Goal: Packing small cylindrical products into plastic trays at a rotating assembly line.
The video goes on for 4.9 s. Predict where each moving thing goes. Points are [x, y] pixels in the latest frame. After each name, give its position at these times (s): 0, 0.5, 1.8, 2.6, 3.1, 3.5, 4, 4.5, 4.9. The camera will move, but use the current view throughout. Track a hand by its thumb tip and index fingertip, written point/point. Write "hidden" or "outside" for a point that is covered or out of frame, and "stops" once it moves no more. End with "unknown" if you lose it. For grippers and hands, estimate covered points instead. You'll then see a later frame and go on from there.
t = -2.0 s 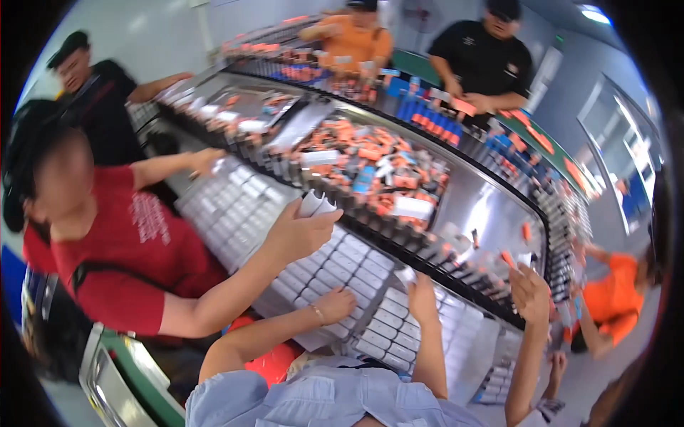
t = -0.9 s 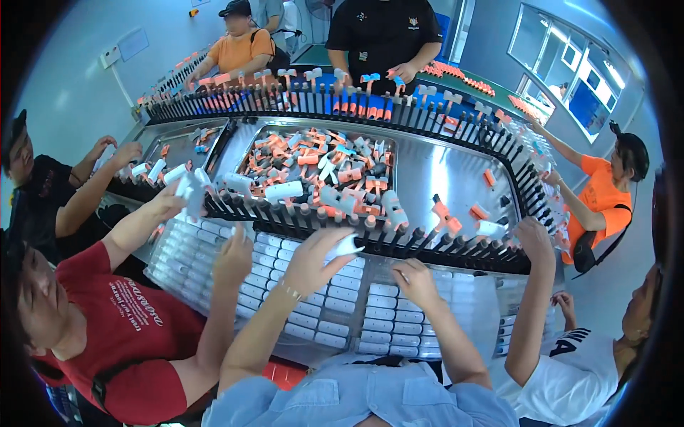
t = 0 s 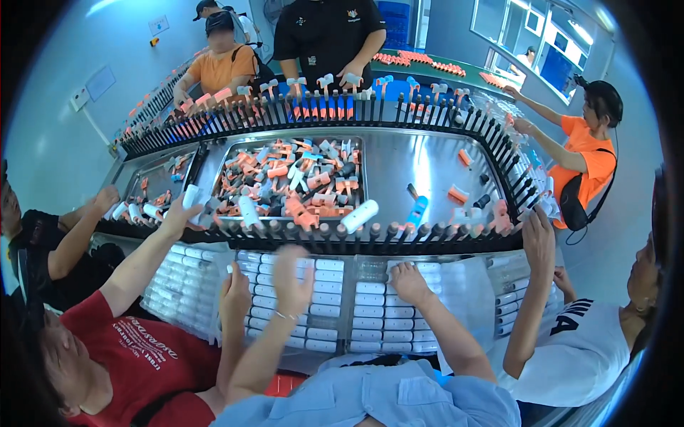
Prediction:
white plastic shell: [395, 273] [437, 231] [467, 216] hidden hidden hidden hidden hidden hidden
white plastic shell: [370, 288] [378, 289] [291, 205] [327, 201] [317, 209] [317, 209] hidden hidden hidden
white plastic shell: hidden hidden hidden [455, 230] [364, 208] [380, 212] [380, 212] hidden hidden
white plastic shell: hidden hidden [371, 287] [371, 287] [378, 287] [367, 258] [321, 213] [360, 213] [360, 213]
white plastic shell: hidden hidden hidden hidden hidden [397, 265] [395, 266] [412, 264] [454, 203]
left hand: [312, 265]/[305, 254] [375, 305]/[376, 297] [301, 205]/[286, 196] [331, 208]/[320, 190] [375, 292]/[378, 283] [366, 267]/[357, 251] [318, 222]/[325, 197] [261, 205]/[245, 198] [358, 299]/[359, 292]
right hand: [394, 281]/[396, 272] [439, 222]/[439, 214] [393, 287]/[394, 279] [454, 240]/[456, 218] [368, 226]/[365, 192] [403, 268]/[402, 258] [401, 269]/[397, 262] [415, 265]/[418, 252] [449, 211]/[456, 191]

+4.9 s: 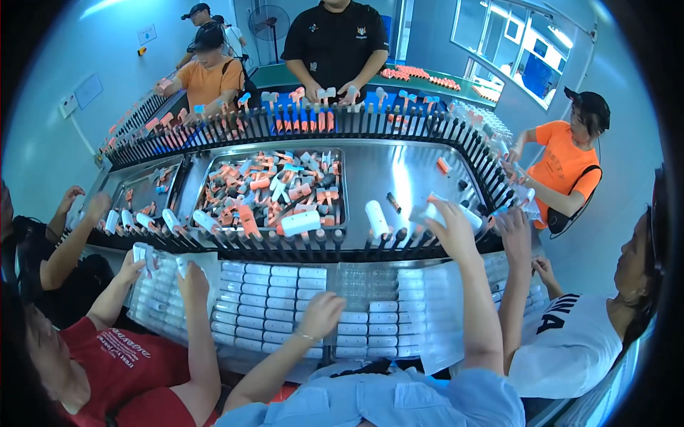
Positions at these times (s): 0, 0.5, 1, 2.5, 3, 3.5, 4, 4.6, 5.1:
white plastic shell: [433, 213] [419, 221] hidden hidden hidden hidden hidden hidden hidden
white plastic shell: [354, 317] [357, 317] [355, 292] [280, 211] [246, 205] [194, 214] hidden hidden hidden
white plastic shell: hidden hidden hidden [425, 219] [376, 209] [342, 189] [362, 213] [382, 219] hidden
left hand: [341, 307]/[342, 301] [354, 321]/[350, 313] [356, 295]/[353, 291] [290, 222]/[282, 204] [253, 212]/[237, 208] [199, 213]/[186, 211] [353, 255]/[335, 237] [343, 313]/[344, 304] [364, 332]/[363, 322]
right hand: [428, 221]/[435, 202] [380, 272]/[383, 256] [377, 300]/[380, 291] [418, 223]/[429, 205] [369, 212]/[379, 196] [332, 196]/[338, 175] [358, 217]/[358, 197] [322, 279]/[317, 263] [384, 306]/[385, 300]

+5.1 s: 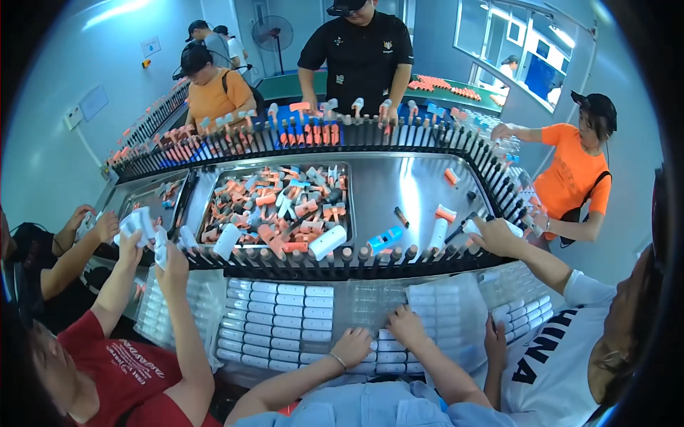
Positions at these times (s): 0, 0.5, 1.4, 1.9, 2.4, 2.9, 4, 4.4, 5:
white foam sheet: [449, 310] [449, 310] [449, 310] [449, 310] [449, 310] [449, 310] [449, 310] [464, 307] hidden
white plastic shell: [369, 345] [332, 228] hidden hidden hidden hidden hidden hidden hidden
white plastic shell: [388, 334] [386, 334] [433, 235] [427, 233] hidden hidden hidden hidden hidden
white plastic shell: hidden hidden [365, 355] [363, 333] [457, 240] [428, 220] [403, 237] hidden hidden
white plastic shell: hidden hidden hidden hidden [388, 343] [460, 289] [452, 233] hidden hidden
white plastic shell: hidden hidden hidden hidden hidden hidden hidden [396, 352] [412, 349]
left hand: [370, 351]/[370, 341] [338, 236]/[322, 219] [365, 361]/[366, 351] [367, 334]/[358, 323] [466, 245]/[450, 233] [430, 227]/[420, 222] [390, 337]/[389, 321] [393, 333]/[389, 316] [409, 354]/[408, 346]
right hand: [391, 325]/[392, 319] [390, 338]/[391, 328] [440, 244]/[433, 226] [396, 282]/[401, 262] [392, 347]/[396, 339] [459, 296]/[466, 284] [405, 292]/[424, 244] [472, 325]/[467, 313] outside

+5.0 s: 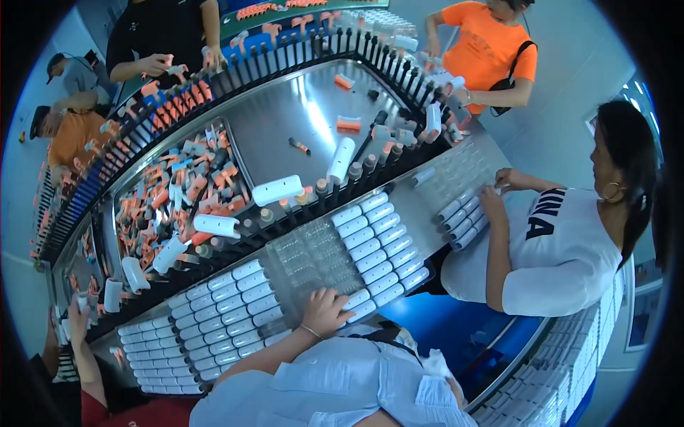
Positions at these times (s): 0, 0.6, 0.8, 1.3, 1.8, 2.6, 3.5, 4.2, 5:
white plastic shell: [356, 300] [328, 281] [256, 245] [211, 206] hidden hidden hidden hidden hidden
white plastic shell: hidden [345, 216] [343, 213] [360, 224] hidden hidden hidden hidden hidden
white plastic shell: hidden hidden hidden [317, 336] [315, 327] [312, 315] [250, 295] [248, 309] [233, 313]
white plastic shell: hidden hidden hidden hidden hidden [351, 213] [237, 210] [239, 213] hidden
white plastic shell: hidden hidden hidden hidden hidden hidden hidden [269, 278] [190, 262]
left hand: [353, 310]/[348, 301] [325, 295]/[317, 281] [254, 255]/[254, 244] [223, 210]/[205, 216] [310, 330]/[308, 324] [313, 322]/[310, 309] [252, 288]/[251, 281] [250, 304]/[251, 299] [234, 308]/[237, 303]
right hand: [443, 367]/[447, 361] [347, 224]/[346, 217] [339, 224]/[341, 214] [358, 206]/[360, 201] [252, 206]/[254, 186] [343, 234]/[343, 224] [228, 240]/[209, 222] [279, 284]/[280, 276] [202, 261]/[190, 245]

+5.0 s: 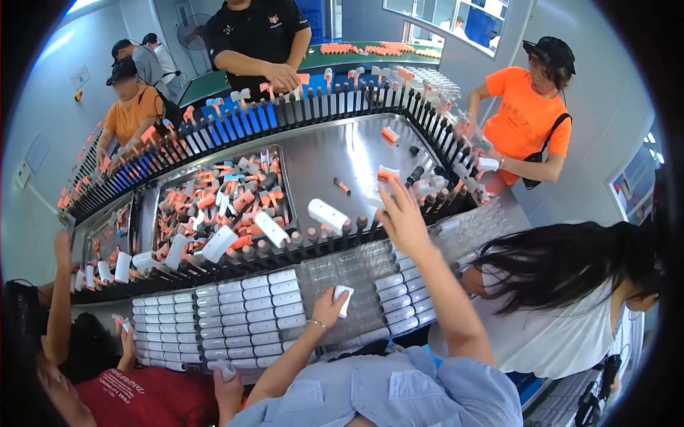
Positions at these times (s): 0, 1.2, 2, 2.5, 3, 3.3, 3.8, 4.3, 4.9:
white plastic shell: [342, 300] [262, 232] hidden hidden hidden hidden hidden hidden hidden
white plastic shell: hidden hidden [364, 343] [312, 246] [281, 201] [237, 221] [236, 229] hidden hidden
white plastic shell: hidden hidden [371, 303] [374, 300] [359, 229] [280, 207] [294, 213] hidden hidden
white plastic shell: hidden hidden hidden hidden hidden hidden hidden [371, 311] [304, 197]
left hand: [347, 294]/[342, 294] [276, 276]/[269, 265] [353, 356]/[353, 342] [298, 254]/[286, 239] [273, 210]/[259, 207] [226, 233]/[210, 222] [356, 358]/[350, 351] [365, 333]/[361, 325] [382, 327]/[377, 319]
right hand: [388, 214]/[389, 195] [336, 238]/[321, 219] [361, 301]/[360, 292] [367, 308]/[367, 296] [328, 240]/[334, 212] [259, 221]/[266, 202] [368, 307]/[364, 298] [379, 314]/[374, 305] [313, 206]/[309, 184]

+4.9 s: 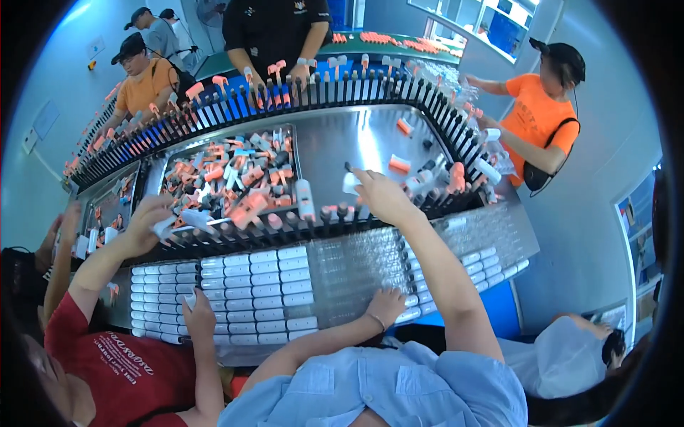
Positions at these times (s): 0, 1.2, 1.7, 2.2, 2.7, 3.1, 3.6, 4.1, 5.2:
white plastic shell: [407, 302] [318, 189] [268, 199] hidden hidden hidden hidden hidden hidden
white plastic shell: hidden [428, 252] [400, 194] [316, 195] [309, 202] hidden hidden hidden hidden
white plastic shell: hidden hidden hidden hidden [408, 235] [412, 216] [292, 203] [247, 205] hidden
left hand: [404, 308]/[400, 301] [328, 201]/[324, 181] [276, 203]/[262, 192] [308, 260]/[302, 250] [366, 327]/[368, 307] [367, 326]/[367, 305] [365, 327]/[365, 306] [364, 329]/[364, 304] [421, 260]/[417, 258]
right hand: [360, 193]/[357, 171] [430, 266]/[435, 248] [393, 196]/[406, 184] [316, 220]/[323, 188] [402, 243]/[406, 226] [410, 220]/[419, 207] [297, 210]/[299, 190] [268, 239]/[254, 217] [441, 239]/[433, 246]

